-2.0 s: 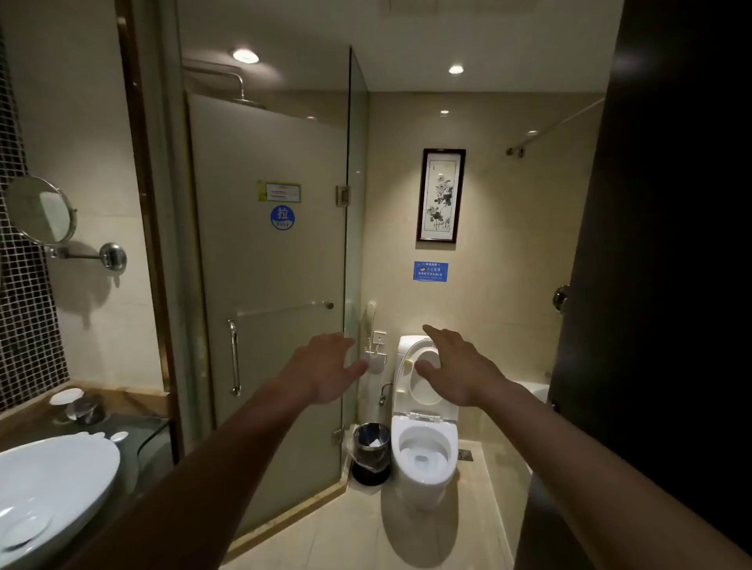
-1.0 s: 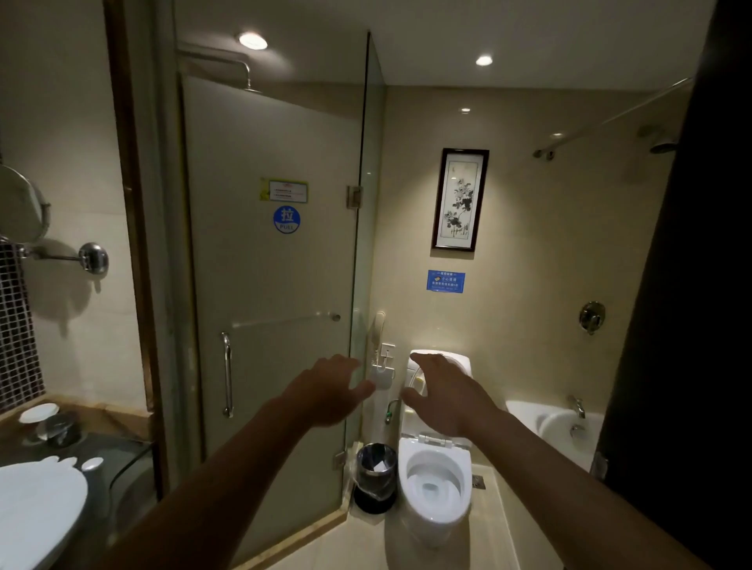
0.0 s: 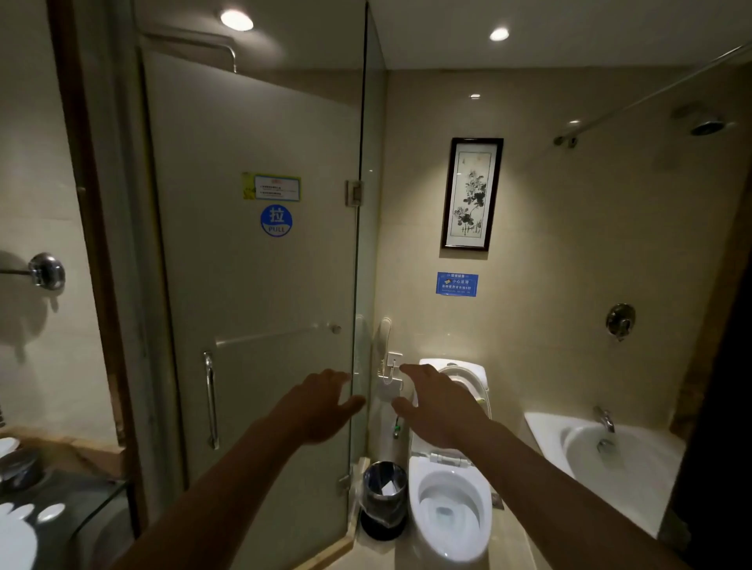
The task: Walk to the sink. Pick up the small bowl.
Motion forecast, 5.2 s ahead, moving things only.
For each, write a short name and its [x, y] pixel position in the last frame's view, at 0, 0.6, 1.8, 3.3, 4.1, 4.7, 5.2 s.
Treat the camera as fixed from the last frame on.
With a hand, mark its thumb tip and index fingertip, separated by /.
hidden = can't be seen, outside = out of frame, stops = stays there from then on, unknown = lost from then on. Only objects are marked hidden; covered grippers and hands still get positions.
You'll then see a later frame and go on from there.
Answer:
left hand: [364, 397]/[350, 370] [346, 351]/[337, 334] [119, 342]/[103, 331] outside outside outside outside
right hand: [392, 395]/[399, 362] [362, 357]/[368, 334] [128, 345]/[124, 326] outside outside outside outside

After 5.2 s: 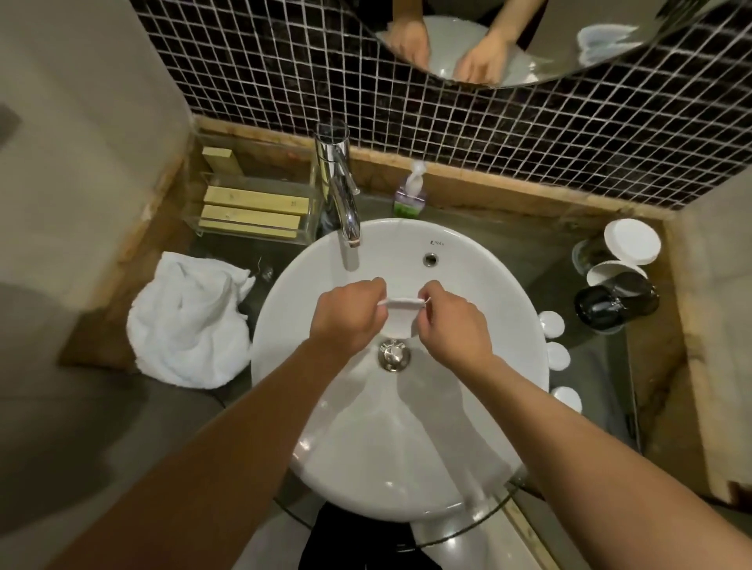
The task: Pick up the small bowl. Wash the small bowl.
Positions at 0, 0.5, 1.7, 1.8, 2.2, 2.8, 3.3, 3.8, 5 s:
small white bowl: [401, 316] [350, 333] hidden hidden hidden hidden hidden [347, 294] [367, 326]
white hand towel: [190, 320] [190, 320] [266, 280] [261, 285] [265, 274] [261, 282] [260, 285] [258, 288] [281, 290]
left hand: [380, 301]/[377, 302] [261, 292]/[255, 273] [272, 300]/[264, 232] [301, 318]/[289, 251] [317, 308]/[320, 256] [321, 296]/[322, 267] [322, 299]/[327, 270] [303, 290]/[311, 271] [321, 329]/[353, 310]
right hand: [426, 307]/[423, 300] [378, 319]/[377, 308] [332, 279]/[335, 278] [331, 283]/[337, 282] [340, 293]/[338, 286] [344, 295]/[340, 282] [340, 292]/[345, 286] [338, 301]/[343, 287] [381, 313]/[375, 327]

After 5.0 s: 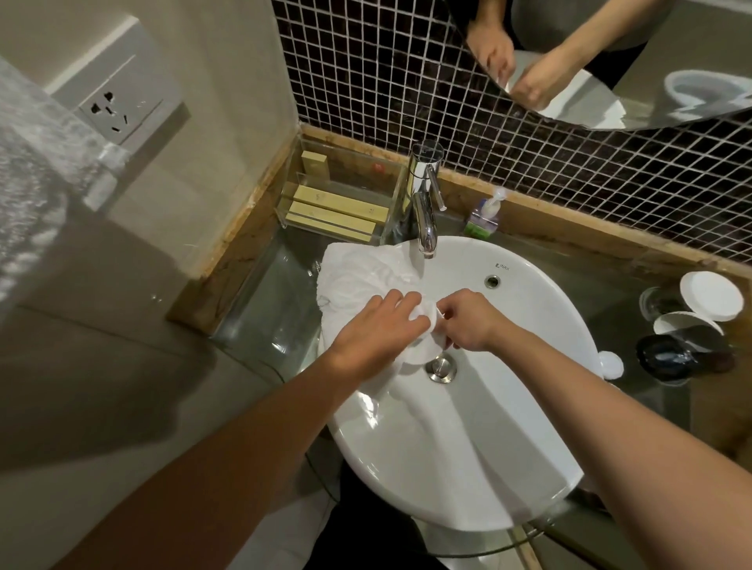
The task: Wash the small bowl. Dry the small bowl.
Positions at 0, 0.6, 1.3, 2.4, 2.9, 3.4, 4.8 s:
small white bowl: [428, 334] [419, 315] [437, 312] [445, 332] [446, 332] [383, 288] [429, 266]
white hand towel: [360, 288] [345, 294] [361, 290] [378, 305] [377, 299] [345, 311] [266, 303]
left hand: [386, 329]/[419, 316] [404, 306]/[402, 280] [399, 331]/[420, 317] [419, 357]/[419, 367] [412, 354]/[416, 364] [337, 304]/[353, 274] [398, 250]/[404, 249]
right hand: [443, 324]/[437, 336] [431, 328]/[423, 305] [445, 312]/[432, 297] [461, 325]/[448, 326] [461, 320]/[442, 321] [408, 274]/[396, 263] [460, 273]/[454, 264]

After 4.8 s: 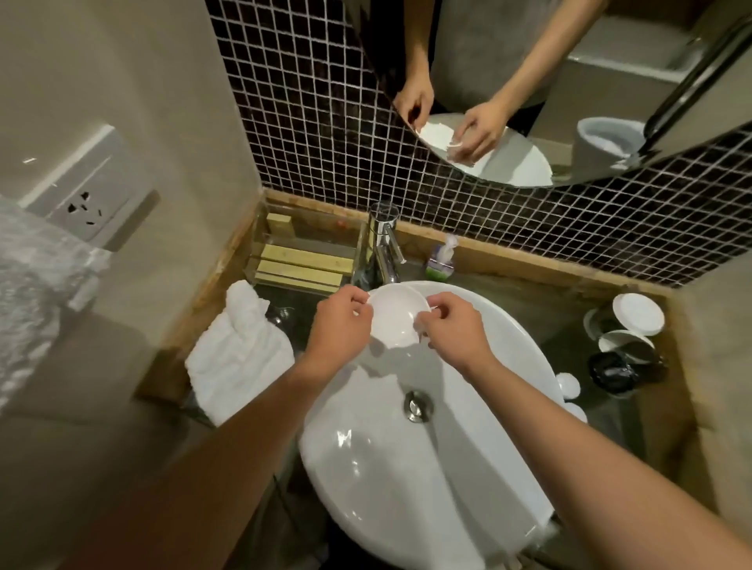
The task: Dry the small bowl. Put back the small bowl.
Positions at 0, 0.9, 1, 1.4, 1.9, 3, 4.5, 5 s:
small white bowl: [396, 315] [560, 329] [567, 324] [567, 317] [558, 308] [558, 304] [578, 310] [578, 310]
small round white soap: [576, 413] [576, 413] [576, 413] [576, 413] [576, 413] [576, 413] hidden [570, 392]
left hand: [366, 304]/[371, 301] [526, 306]/[529, 306] [532, 306]/[535, 303] [547, 311]/[534, 305] [540, 305]/[527, 305] [542, 316]/[540, 295] [572, 386]/[579, 366] [563, 327]/[570, 309]
right hand: [424, 318]/[418, 311] [585, 335]/[590, 326] [588, 335]/[589, 329] [586, 317]/[585, 309] [566, 324]/[565, 314] [560, 336]/[563, 302] [569, 421]/[576, 406] [566, 397]/[569, 380]

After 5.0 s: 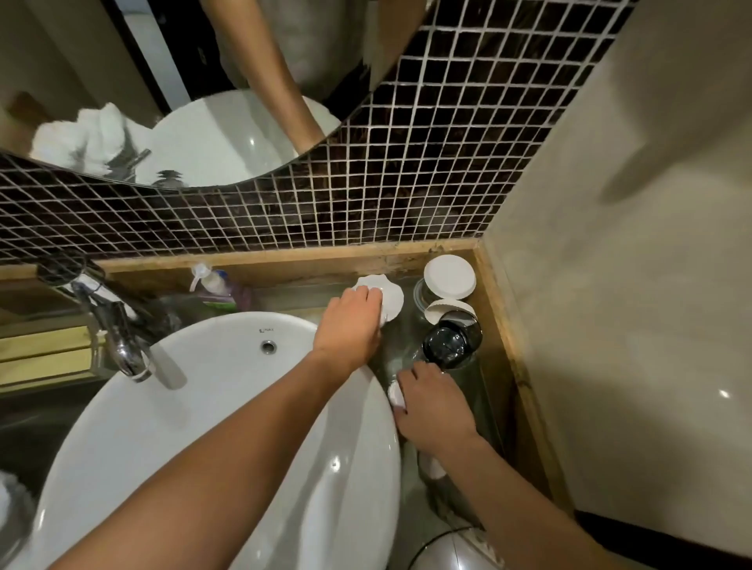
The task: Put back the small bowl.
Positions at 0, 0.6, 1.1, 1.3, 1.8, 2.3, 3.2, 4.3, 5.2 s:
small white bowl: [383, 296] [383, 298] [373, 295] [365, 295] [363, 287] [372, 295] [372, 305] [360, 300] [370, 292]
small round white soap: [396, 394] [395, 375] [374, 332] [374, 326] [373, 309] [373, 293] [374, 304] hidden hidden
small round white soap: [432, 465] [432, 465] [432, 465] [432, 465] [432, 465] [432, 465] [425, 460] [366, 298] [377, 296]
left hand: [376, 322]/[378, 299] [367, 307]/[368, 283] [353, 310]/[358, 294] [349, 311]/[354, 296] [361, 310]/[364, 293] [368, 313]/[373, 297] [385, 379]/[383, 358] [349, 306]/[351, 295] [368, 304]/[366, 293]
right hand: [394, 401]/[398, 377] [396, 384]/[396, 356] [378, 348]/[385, 327] [380, 319]/[388, 301] [376, 304]/[374, 280] [384, 317]/[385, 301] [429, 474]/[431, 432] [377, 313]/[378, 287] [386, 312]/[385, 281]

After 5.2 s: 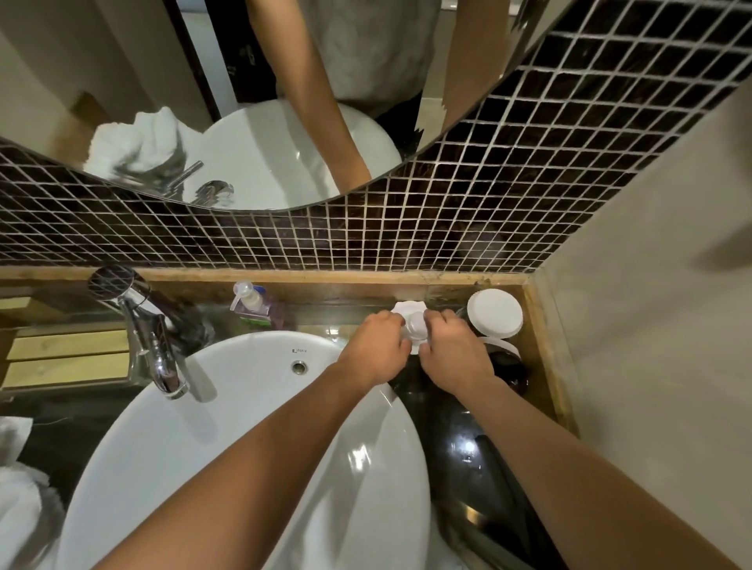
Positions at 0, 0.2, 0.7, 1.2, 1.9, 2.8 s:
left hand: [407, 334]/[405, 321] [412, 334]/[409, 327] [419, 333]/[424, 324] [414, 334]/[418, 330] [407, 335]/[406, 310] [411, 331]/[420, 321]
right hand: [424, 343]/[425, 310] [420, 339]/[419, 304] [423, 343]/[422, 306] [424, 332]/[424, 303] [431, 327]/[427, 304] [442, 298]/[427, 312]

